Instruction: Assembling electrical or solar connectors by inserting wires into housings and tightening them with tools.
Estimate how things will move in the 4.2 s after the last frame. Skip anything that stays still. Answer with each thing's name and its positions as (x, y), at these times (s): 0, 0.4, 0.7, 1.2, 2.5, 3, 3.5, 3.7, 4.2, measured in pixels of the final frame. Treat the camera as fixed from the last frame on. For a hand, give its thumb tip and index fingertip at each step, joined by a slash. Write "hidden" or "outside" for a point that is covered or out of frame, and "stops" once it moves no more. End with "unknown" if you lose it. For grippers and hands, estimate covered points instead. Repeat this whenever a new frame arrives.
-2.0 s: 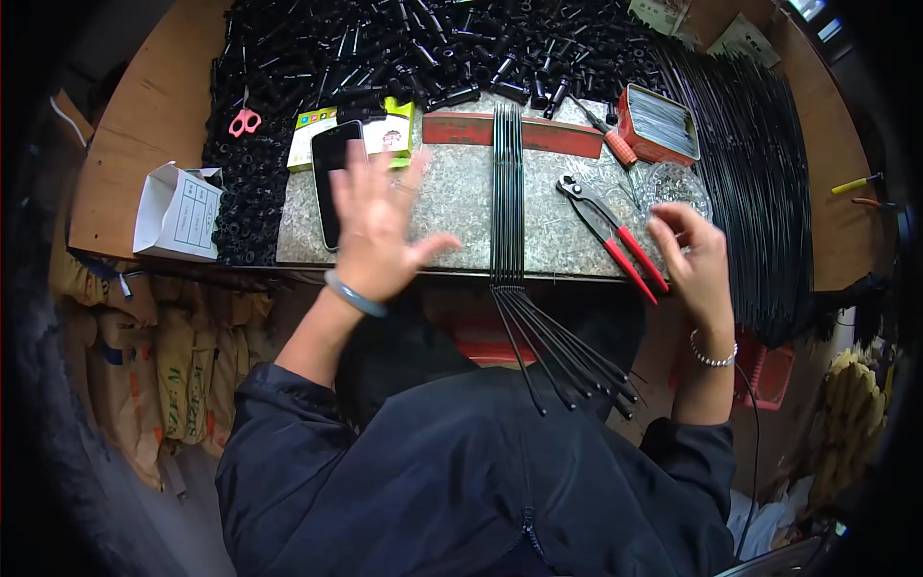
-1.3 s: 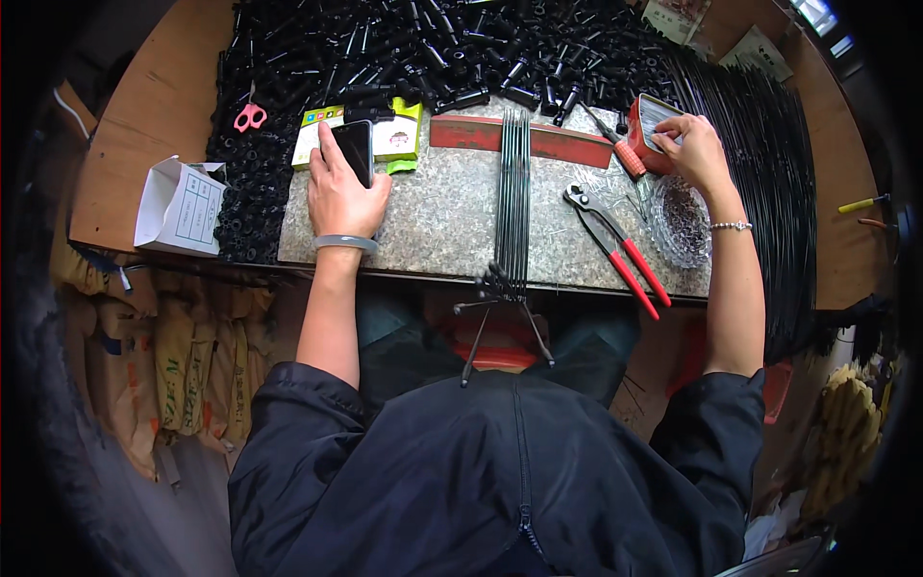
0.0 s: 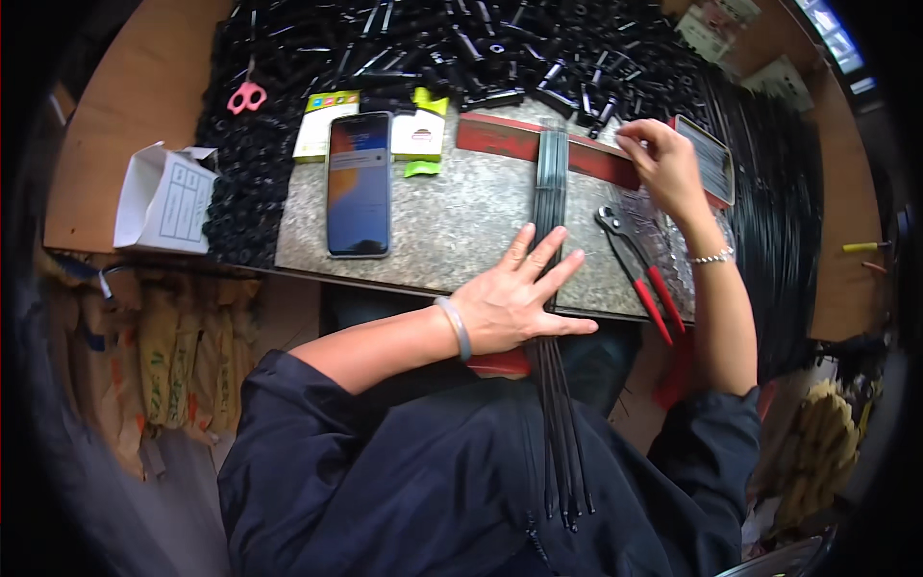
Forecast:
thin silver wire: (606, 134) (576, 134) (571, 130) (568, 129) (573, 129) stops
right hand: (624, 138)/(628, 134) (592, 139)/(594, 134) (591, 135)/(593, 129) stops

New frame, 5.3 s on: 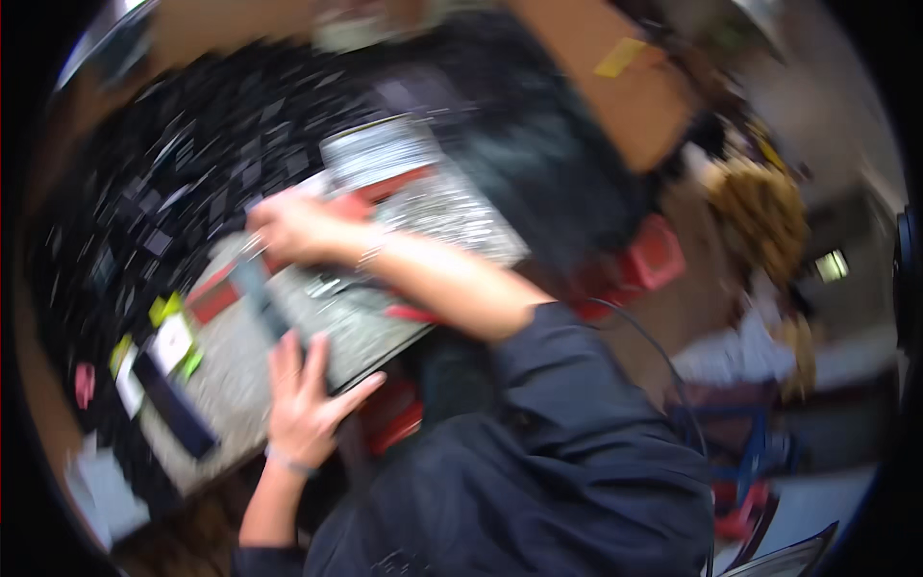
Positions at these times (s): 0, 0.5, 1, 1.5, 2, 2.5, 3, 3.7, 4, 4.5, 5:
bundle of black metal ribs: (296, 353) (336, 388) stops
right hand: (263, 239)/(263, 236) (266, 226)/(271, 221) (271, 221)/(277, 218) (269, 224)/(275, 219) (264, 228)/(269, 221) (262, 227)/(267, 223) (265, 225)/(269, 220) (261, 224)/(262, 217) (264, 226)/(269, 222) (260, 230)/(261, 228) (266, 226)/(261, 226)

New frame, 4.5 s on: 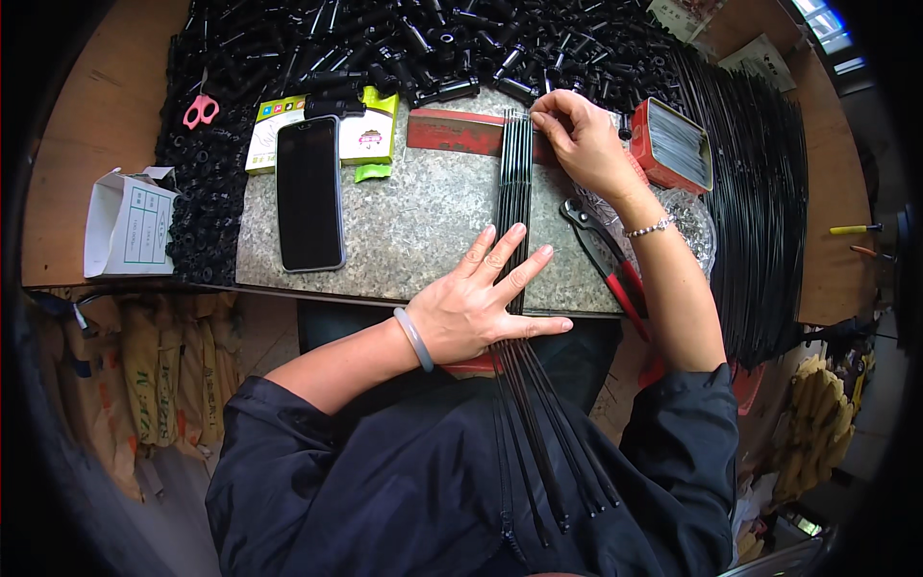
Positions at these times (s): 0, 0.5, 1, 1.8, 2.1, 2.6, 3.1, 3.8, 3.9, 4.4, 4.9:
thin silver wire: (521, 114) (525, 117) (519, 115) (512, 114) (507, 113) (547, 87) (534, 115) (530, 116) stops
right hand: (538, 115)/(538, 114) (550, 117)/(543, 113) (543, 116)/(538, 112) (537, 118)/(532, 113) (530, 114)/(527, 111) (558, 97)/(555, 99) (552, 114)/(559, 118) (548, 111)/(554, 116) stops

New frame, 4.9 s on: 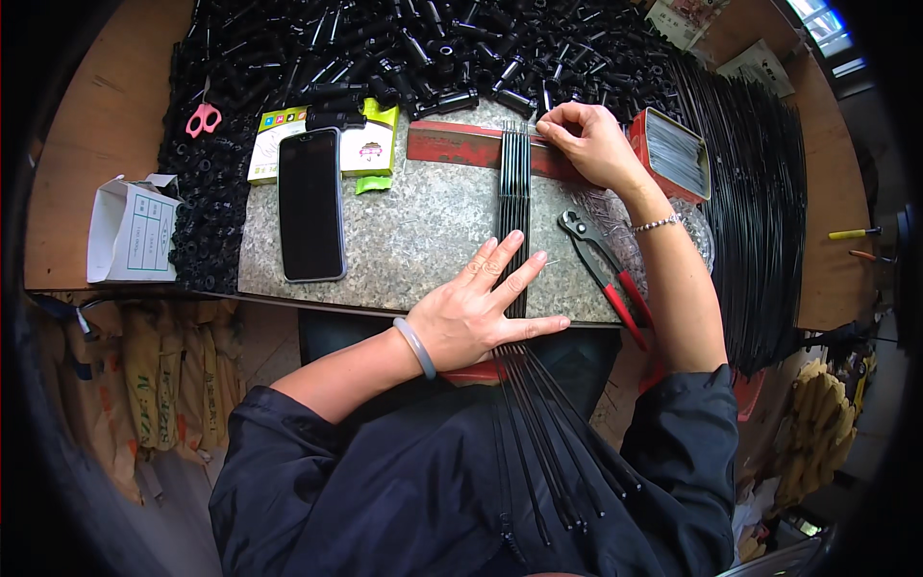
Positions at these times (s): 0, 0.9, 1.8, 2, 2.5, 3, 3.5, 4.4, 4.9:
bundle of black metal ribs: (513, 310) (514, 310) (511, 305) (510, 306) (528, 372) (537, 385) stops
thin silver wire: hidden hidden hidden hidden (733, 347) (613, 438) (624, 435) (621, 434) (610, 434)
left hand: (510, 323)/(568, 319) (513, 324)/(568, 319) (506, 337)/(570, 323) (520, 366)/(570, 327) (568, 435)/(607, 380) (570, 442)/(598, 414) (573, 430)/(590, 412) stops
right hand: (542, 124)/(549, 127) (539, 126)/(537, 124) (651, 129)/(656, 128) (662, 158)/(666, 151) (722, 344)/(721, 346) (631, 447)/(643, 460) (652, 446)/(667, 461) (647, 446)/(664, 461) (641, 444)/(651, 460)

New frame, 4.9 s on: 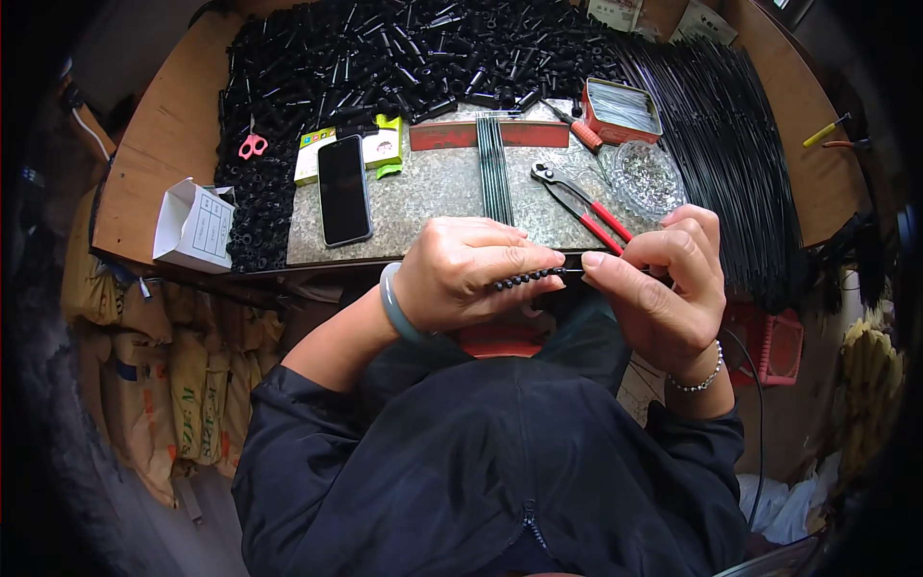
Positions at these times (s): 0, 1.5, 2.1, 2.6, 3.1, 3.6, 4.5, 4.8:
bundle of black metal ribs: (499, 234) (499, 240) (656, 323) (592, 336) (526, 347) (513, 402) (537, 363) (538, 379)
thin silver wire: (486, 114) (486, 114) hidden hidden (553, 267) (548, 287) (557, 266) (560, 279)
thin silver wire: (568, 270) (575, 273) hidden hidden (553, 270) (543, 280) (557, 255) (562, 270)
left hand: (548, 288)/(552, 260) (494, 280)/(532, 204) (516, 307)/(515, 303) (510, 355)/(500, 302) (518, 369)/(553, 173) (501, 230)/(519, 208) (515, 78)/(499, 74) (508, 76)/(497, 75)
right hand: (600, 275)/(596, 262) (506, 320)/(519, 237) (762, 330)/(718, 309) (509, 292)/(504, 287) (513, 351)/(492, 322) (535, 297)/(503, 312) (548, 267)/(520, 285) (552, 290)/(522, 299)

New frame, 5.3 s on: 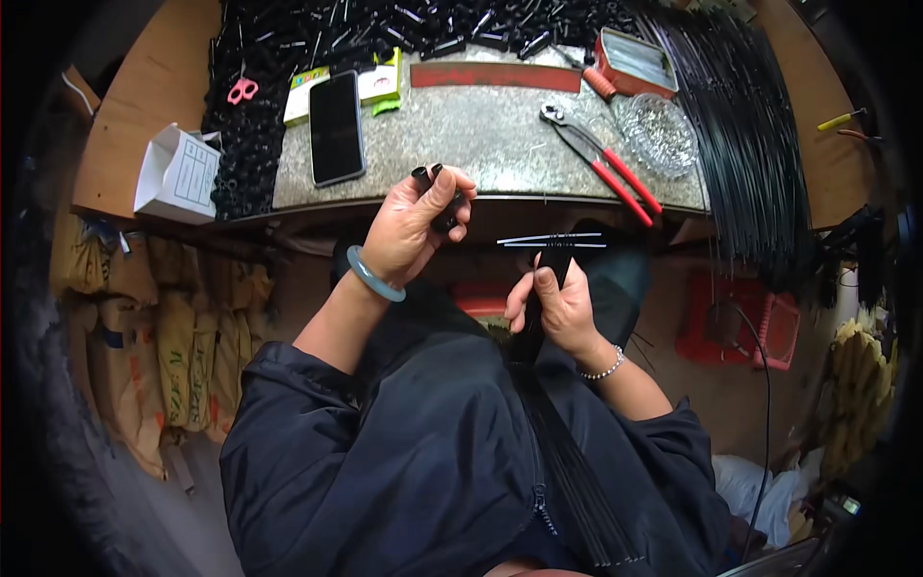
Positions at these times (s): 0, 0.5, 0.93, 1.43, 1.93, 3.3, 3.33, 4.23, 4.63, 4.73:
thin silver wire: (554, 245) (543, 257) (545, 250) (543, 251) (541, 251) (541, 250) (541, 249) (526, 251) (540, 246) (540, 246)
black plastic sleeve: (424, 180) (437, 247) (454, 219) (463, 216) (463, 223) (466, 233) stops
black plastic sleeve: (447, 202) (470, 243) (494, 224) (511, 227) (516, 232) stops
left hand: (445, 170)/(471, 184) (472, 250)/(495, 241) (487, 215)/(507, 219) (505, 218)/(521, 210) (512, 233)/(524, 229) (511, 250)/(517, 234) (511, 252)/(516, 238) (512, 255)/(512, 251) (511, 252)/(521, 240) (512, 253)/(524, 241)
right hand: (543, 270)/(530, 264) (531, 285)/(515, 282) (533, 276)/(511, 273) (531, 278)/(503, 267) (528, 275)/(502, 273) (541, 273)/(504, 275) (542, 272)/(504, 276) (549, 257)/(495, 291) (547, 281)/(502, 312) (544, 276)/(502, 311)

